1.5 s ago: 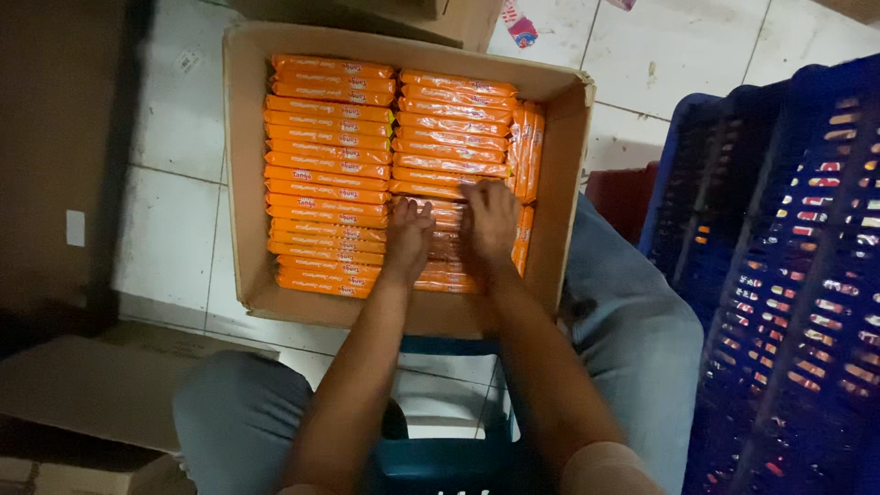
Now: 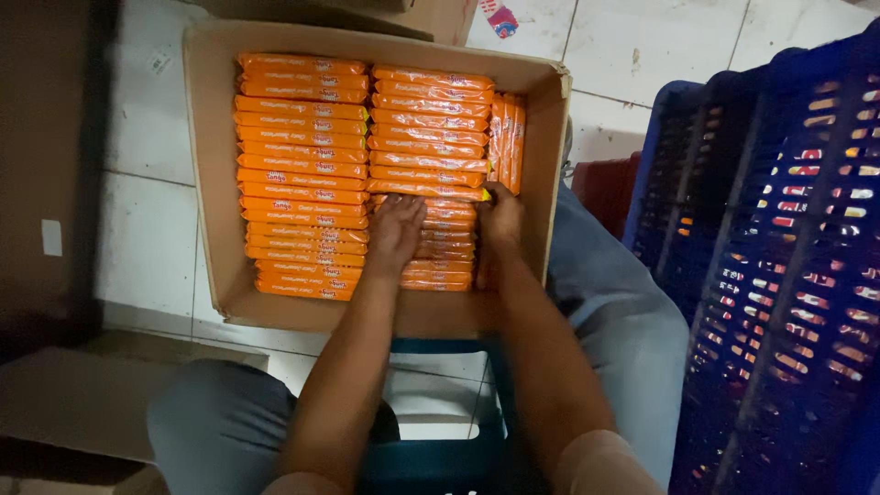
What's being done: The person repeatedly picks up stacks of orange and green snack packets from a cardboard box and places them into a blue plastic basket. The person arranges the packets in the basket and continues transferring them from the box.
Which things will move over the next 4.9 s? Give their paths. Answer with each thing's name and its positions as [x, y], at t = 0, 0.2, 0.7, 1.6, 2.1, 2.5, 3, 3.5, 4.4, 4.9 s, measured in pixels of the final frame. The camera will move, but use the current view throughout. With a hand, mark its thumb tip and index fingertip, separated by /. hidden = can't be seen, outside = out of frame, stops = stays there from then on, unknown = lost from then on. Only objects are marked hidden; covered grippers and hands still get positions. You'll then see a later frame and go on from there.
left hand: [414, 216]/[400, 195] [416, 217]/[400, 191] [483, 263]/[478, 240] outside outside outside outside outside outside outside/[270, 456]
right hand: [475, 206]/[480, 186] [488, 201]/[485, 191] [518, 197]/[515, 194] [792, 256]/[815, 210] [798, 262]/[819, 217] [772, 234]/[767, 234] [790, 263]/[785, 258] outside outside [519, 438]/[524, 418]

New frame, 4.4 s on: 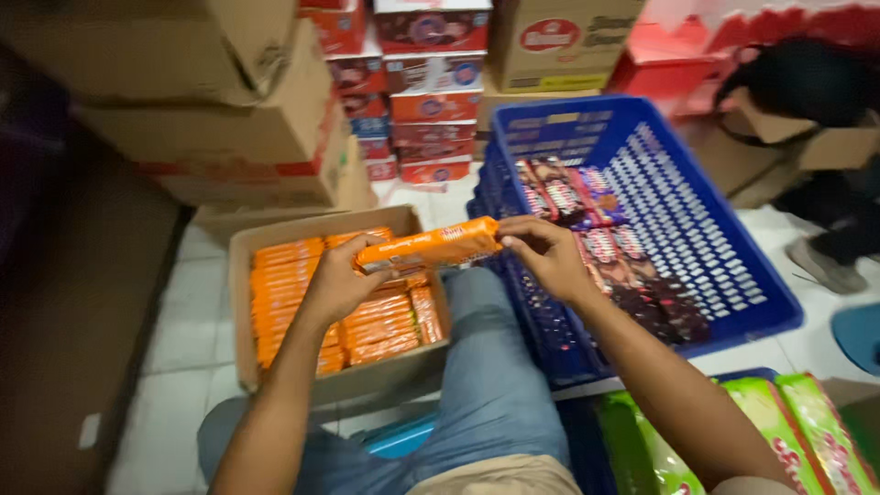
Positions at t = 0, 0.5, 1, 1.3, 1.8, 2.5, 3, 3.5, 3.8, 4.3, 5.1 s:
orange Tango wafer packet: [429, 246] [330, 314] [347, 310] [350, 299] [359, 287] [363, 303] [335, 288] [375, 295] [368, 290] [361, 272] hidden
left hand: [391, 278]/[391, 248] [308, 322]/[289, 315] [313, 326]/[312, 324] [320, 334]/[319, 328] [343, 333]/[349, 333] [319, 334]/[325, 329] [314, 329]/[314, 326] [342, 323]/[340, 310] [353, 325]/[355, 318] [357, 327]/[361, 322] [363, 343]/[365, 328]
right hand: [505, 242]/[496, 234] [399, 282]/[400, 278] [411, 287]/[410, 287] [420, 277]/[415, 277] [428, 274]/[427, 270] [419, 302]/[421, 294] [386, 300]/[386, 309] [394, 315]/[403, 323] [386, 310]/[389, 311] [374, 303]/[374, 302] [394, 318]/[385, 314]

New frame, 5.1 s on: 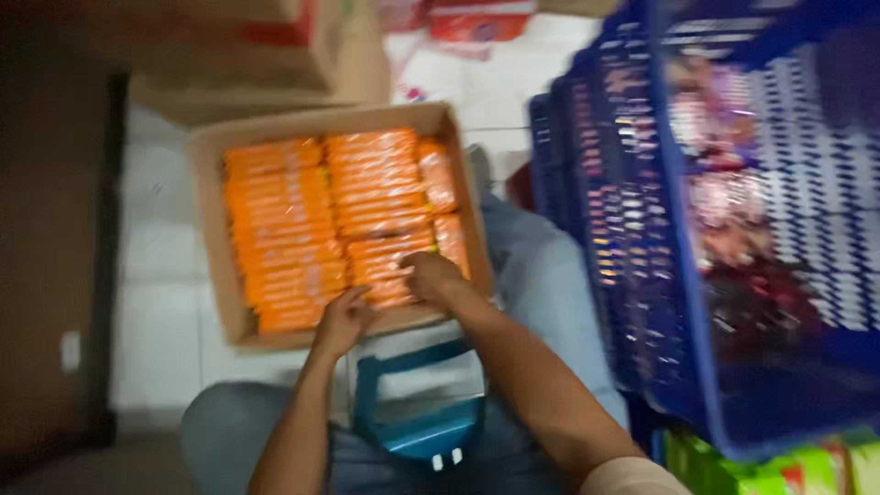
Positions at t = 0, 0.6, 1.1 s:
left hand: [374, 312]/[376, 290] [610, 307]/[617, 277] [730, 282]/[745, 280]
right hand: [412, 274]/[401, 267] [779, 248]/[779, 214] [653, 198]/[680, 139]

